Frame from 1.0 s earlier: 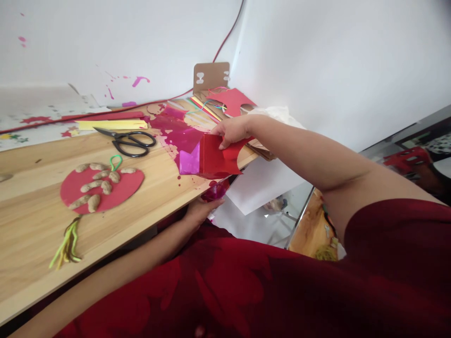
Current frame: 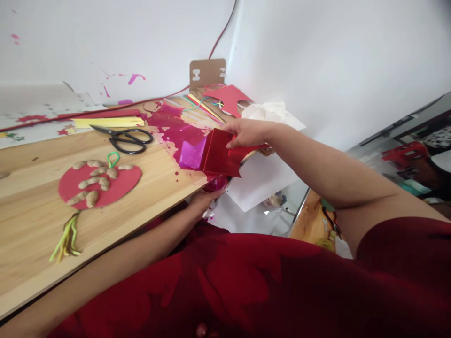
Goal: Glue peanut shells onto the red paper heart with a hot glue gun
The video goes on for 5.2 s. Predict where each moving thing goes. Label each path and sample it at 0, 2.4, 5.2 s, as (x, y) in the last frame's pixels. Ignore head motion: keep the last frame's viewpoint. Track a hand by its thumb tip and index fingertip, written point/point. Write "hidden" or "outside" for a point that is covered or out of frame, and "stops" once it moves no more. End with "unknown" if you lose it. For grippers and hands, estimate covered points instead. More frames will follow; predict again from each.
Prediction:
red and purple foil sheet: (216, 155) (207, 163) (211, 162)
right hand: (229, 150)/(216, 148) (220, 150)/(209, 159) (231, 153)/(213, 157)

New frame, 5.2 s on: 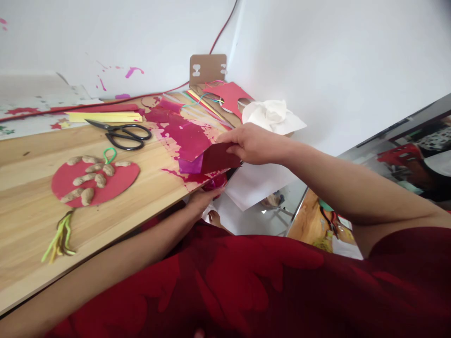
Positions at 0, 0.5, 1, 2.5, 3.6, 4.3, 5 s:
red and purple foil sheet: (211, 160) (222, 152) (211, 162) (251, 140) hidden (222, 122) (242, 138)
plastic cup of pink dye: (215, 182) (215, 184) hidden (229, 199) (176, 141) (169, 133) (202, 135)
right hand: (232, 151)/(214, 154) (242, 150)/(226, 148) (225, 157)/(210, 154) (261, 142)/(258, 132) unknown

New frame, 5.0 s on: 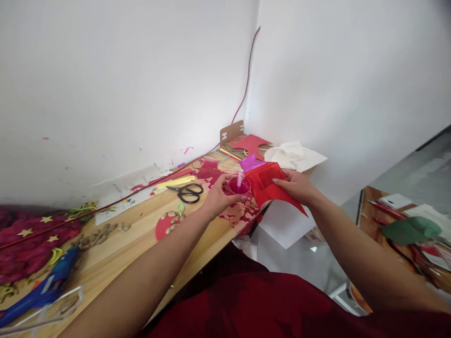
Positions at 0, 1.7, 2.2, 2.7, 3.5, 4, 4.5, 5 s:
red and purple foil sheet: (266, 181) (264, 193) (262, 192) (258, 182) (248, 178) (251, 169) (258, 170) (253, 173)
plastic cup of pink dye: (237, 187) (191, 153) stops
left hand: (244, 197)/(233, 179) (200, 153)/(188, 149) (200, 155)/(187, 150) (197, 161)/(186, 153) (249, 186)/(254, 175) (252, 178)/(257, 171) (258, 183)/(269, 173) (254, 187)/(261, 178)
right hand: (267, 178)/(263, 175) (266, 182)/(264, 177) (262, 179)/(261, 174) (265, 180)/(263, 176) (270, 190)/(264, 183) (288, 248)/(287, 253) (294, 276)/(298, 280) unknown

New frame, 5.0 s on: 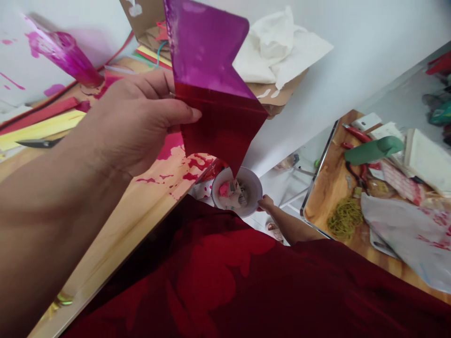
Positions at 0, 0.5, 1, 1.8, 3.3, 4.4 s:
red and purple foil sheet: (215, 99) (252, 158) (250, 179) (225, 196) stops
red foil scrap with tan back: (118, 84) (118, 84) (118, 84) (118, 84) (131, 81) (122, 97)
stack of yellow and red paper strips: (41, 128) (41, 128) (41, 128) (41, 128) (59, 115) hidden
left hand: (197, 120)/(209, 95) (259, 166)/(255, 156) (270, 177)/(273, 154) (59, 72)/(50, 55) (90, 104)/(90, 95) (102, 108)/(103, 100)

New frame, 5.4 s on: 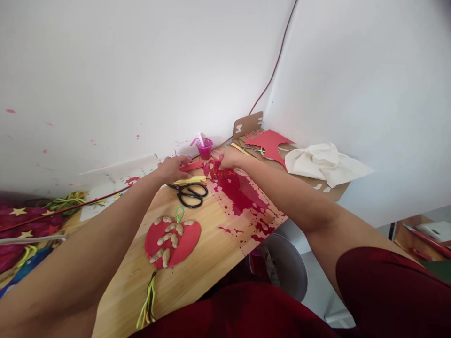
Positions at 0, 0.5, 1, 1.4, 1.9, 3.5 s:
plastic cup of pink dye: (205, 148) (205, 148) (205, 148) (205, 148) (205, 148) (244, 204)
red foil scrap with tan back: (215, 169) (213, 170) (217, 171) (221, 173) (216, 155) hidden
stack of yellow and red paper strips: (192, 176) (194, 176) (192, 175) (182, 165) (133, 176) (151, 174)
left hand: (191, 177)/(191, 162) (190, 179)/(191, 158) (183, 174)/(193, 160) (172, 167)/(182, 155) (172, 162)/(175, 150) (256, 219)/(242, 176)

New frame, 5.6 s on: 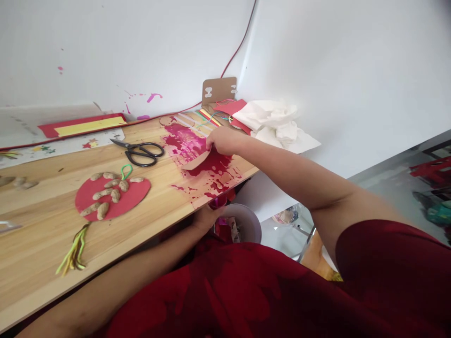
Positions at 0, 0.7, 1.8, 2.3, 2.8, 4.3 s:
red foil scrap with tan back: (206, 161) (198, 171) hidden (220, 181) (223, 188) (227, 191)
left hand: (226, 207)/(220, 198) (226, 203)/(219, 196) (231, 200)/(221, 193) stops
right hand: (219, 147)/(208, 149) (205, 153)/(194, 160) unknown

